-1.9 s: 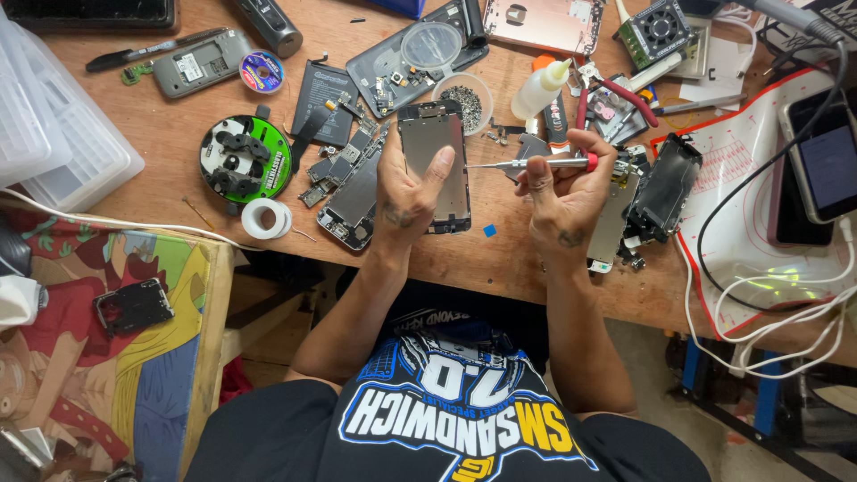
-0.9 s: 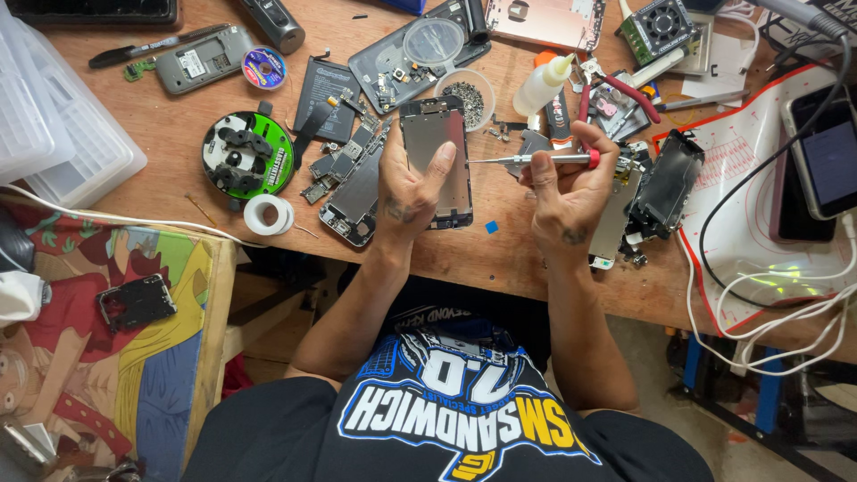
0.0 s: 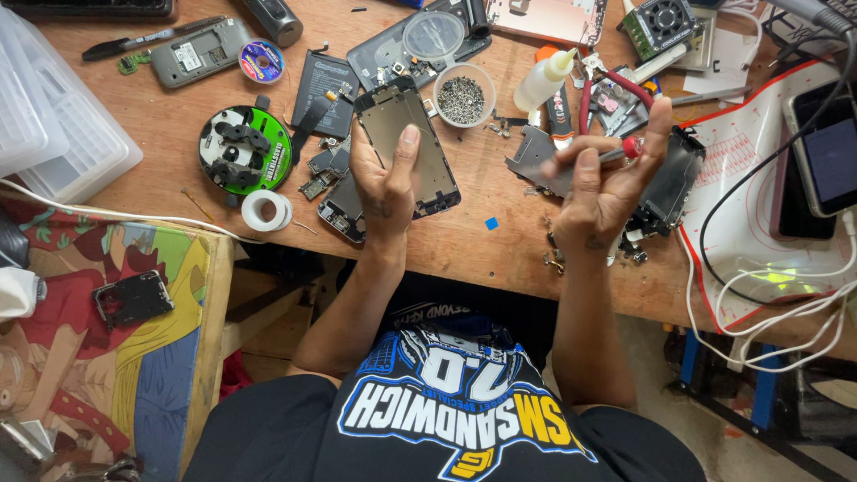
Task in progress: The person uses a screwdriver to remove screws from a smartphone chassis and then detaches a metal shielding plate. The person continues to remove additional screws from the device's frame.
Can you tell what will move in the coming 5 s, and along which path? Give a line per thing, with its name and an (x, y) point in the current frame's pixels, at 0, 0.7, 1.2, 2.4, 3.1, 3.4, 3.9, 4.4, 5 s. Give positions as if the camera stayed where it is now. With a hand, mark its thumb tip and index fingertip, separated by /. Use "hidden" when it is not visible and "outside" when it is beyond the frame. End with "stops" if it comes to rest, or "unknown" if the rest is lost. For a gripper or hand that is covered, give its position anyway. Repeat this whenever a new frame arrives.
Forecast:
phone screen assembly with metal back plate: (407, 147) (414, 148) (415, 148) (419, 147) (414, 147) (406, 144) (422, 90) stops
precision screwdriver with red cap: (600, 157) (547, 191) (541, 190) (539, 190) (491, 103) (499, 91) (558, 130) (542, 134) (539, 134)
left hand: (408, 132)/(394, 101) (418, 129)/(407, 106) (419, 130)/(411, 110) (423, 130)/(412, 103) (419, 135)/(406, 106) (412, 153)/(380, 96) (414, 74)/(414, 48) (425, 80)/(408, 47) (429, 83)/(412, 50)
right hand: (591, 146)/(667, 108) (548, 193)/(535, 179) (530, 184)/(531, 181) (542, 189)/(533, 180) (493, 106)/(497, 105) (496, 95)/(491, 96) (542, 125)/(548, 118) (539, 129)/(578, 110) (541, 126)/(579, 109)

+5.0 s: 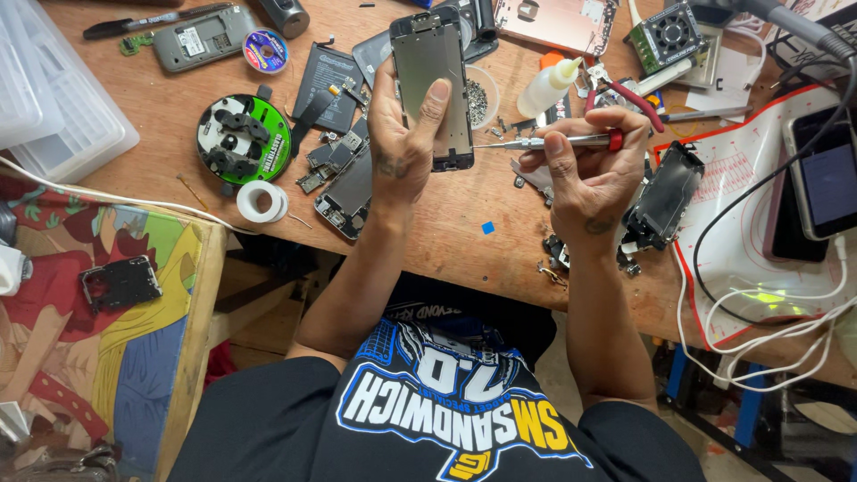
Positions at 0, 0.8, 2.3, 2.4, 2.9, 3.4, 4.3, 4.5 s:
precision screwdriver with red cap: (552, 142) (552, 141) (549, 141) (552, 141) (549, 140) (551, 141) (587, 145) (522, 160)
right hand: (554, 135)/(592, 120) (553, 133)/(590, 119) (535, 137)/(580, 104) (536, 150)/(586, 110) (529, 150)/(583, 102) (533, 145)/(586, 99) (573, 138)/(609, 86) (496, 165)/(498, 154)

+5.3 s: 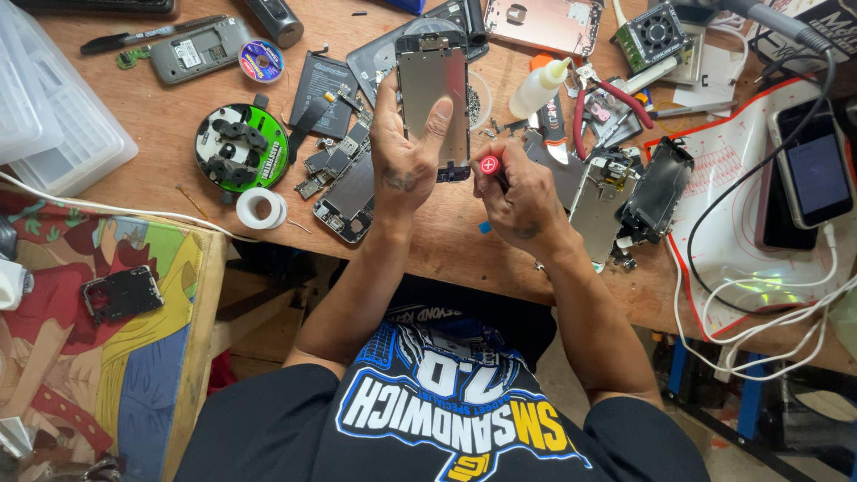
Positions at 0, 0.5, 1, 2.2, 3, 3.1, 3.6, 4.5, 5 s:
phone screen assembly with metal back plate: (434, 107) (412, 95) (390, 87) (412, 95) (465, 152) (477, 181) (445, 135) (432, 133) (400, 114)
precision screwdriver with red cap: (493, 169) (512, 130) (485, 157) (520, 125) (557, 132) (555, 135) (538, 140) (510, 167) (533, 162)
left hand: (450, 102)/(428, 67) (425, 88)/(402, 61) (398, 81)/(380, 62) (401, 112)/(403, 78) (355, 101)/(441, 130) (456, 130)/(484, 146) (410, 98)/(465, 96) (381, 105)/(451, 98) (355, 101)/(414, 84)
right hand: (475, 167)/(479, 163) (495, 127)/(497, 128) (482, 162)/(470, 149) (499, 116)/(492, 113) (526, 124)/(528, 99) (523, 128)/(524, 103) (501, 142)/(505, 138) (479, 165)/(479, 153) (510, 164)/(539, 136)

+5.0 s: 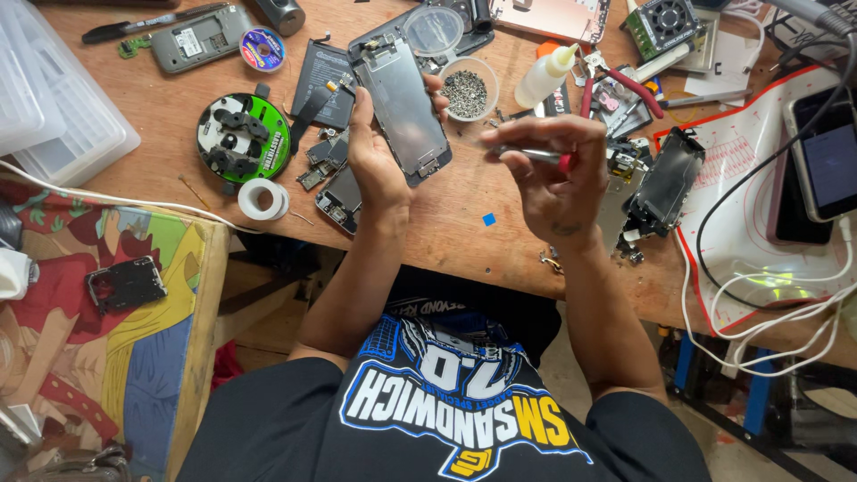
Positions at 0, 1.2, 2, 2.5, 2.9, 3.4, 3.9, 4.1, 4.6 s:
phone screen assembly with metal back plate: (400, 106) (397, 102) (394, 102) (399, 100) (394, 95) (392, 96) (393, 97) (387, 96) (353, 91)
precision screwdriver with red cap: (536, 154) (479, 171) (490, 165) (497, 163) (489, 156) (488, 158) (499, 154) (520, 144) (450, 208)
left hand: (354, 92)/(414, 74) (357, 92)/(411, 70) (353, 102)/(398, 61) (365, 108)/(411, 72) (361, 102)/(406, 68) (360, 103)/(399, 65) (359, 103)/(399, 67) (350, 101)/(399, 69) (313, 99)/(352, 58)
right hand: (512, 157)/(542, 127) (463, 173)/(505, 158) (467, 170)/(513, 138) (481, 175)/(519, 126) (477, 179)/(519, 117) (475, 168)/(513, 117) (489, 160)/(528, 113) (521, 147)/(556, 98) (442, 201)/(430, 194)

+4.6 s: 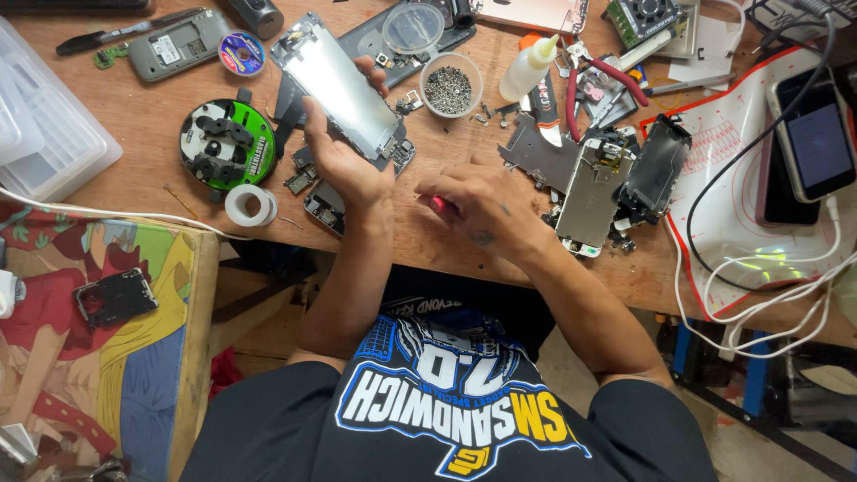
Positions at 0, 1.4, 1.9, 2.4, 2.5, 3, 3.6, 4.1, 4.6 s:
phone screen assembly with metal back plate: (341, 92) (355, 93) (354, 91) (361, 91) (360, 91) (377, 93) (386, 98) stops
precision screwdriver with red cap: (443, 206) (449, 192) (447, 188) (419, 210) (421, 201) (480, 115) (561, 168) (485, 165) (484, 165)
left hand: (302, 102)/(339, 60) (312, 97)/(352, 53) (310, 91)/(359, 47) (316, 89)/(367, 47) (318, 89)/(366, 46) (329, 90)/(390, 56) (348, 90)/(408, 63) (336, 90)/(402, 64) (343, 90)/(404, 66)
right hand: (435, 200)/(422, 193) (454, 197)/(438, 183) (437, 192)/(431, 180) (431, 213)/(423, 190) (428, 208)/(429, 189) (478, 109)/(476, 100) (534, 150)/(519, 128) (471, 170)/(508, 155) (468, 166)/(504, 152)

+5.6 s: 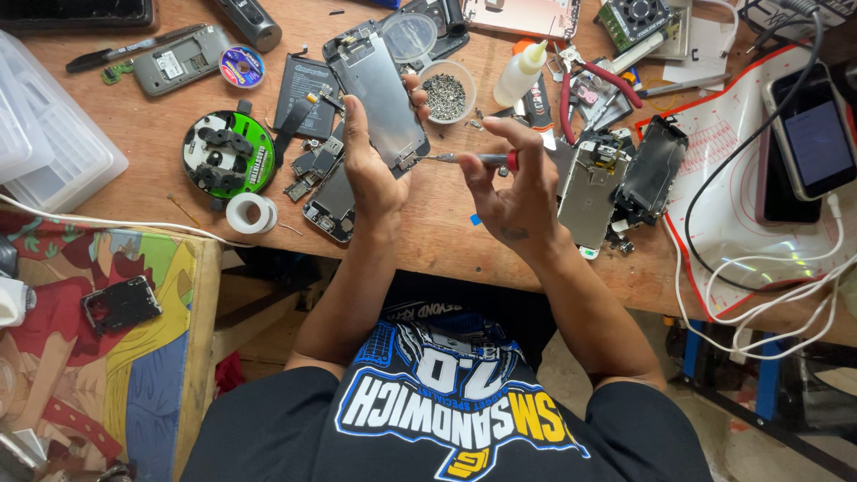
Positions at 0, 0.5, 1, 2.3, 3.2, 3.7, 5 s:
phone screen assembly with metal back plate: (376, 99) (377, 98) (374, 100) (343, 101) (373, 102) (377, 101) (398, 114)
precision screwdriver with red cap: (475, 159) (473, 157) (488, 151) (423, 170) (536, 143) (512, 157) (460, 205)
left hand: (342, 94)/(395, 72) (343, 94)/(397, 72) (334, 89)/(395, 65) (297, 101)/(346, 56) (342, 103)/(385, 73) (341, 101)/(394, 75) (366, 108)/(408, 86)
right hand: (459, 162)/(494, 112) (458, 173)/(500, 123) (480, 152)/(513, 114) (433, 167)/(427, 149) (514, 121)/(495, 109) (498, 155)/(490, 128) (434, 187)/(422, 162)

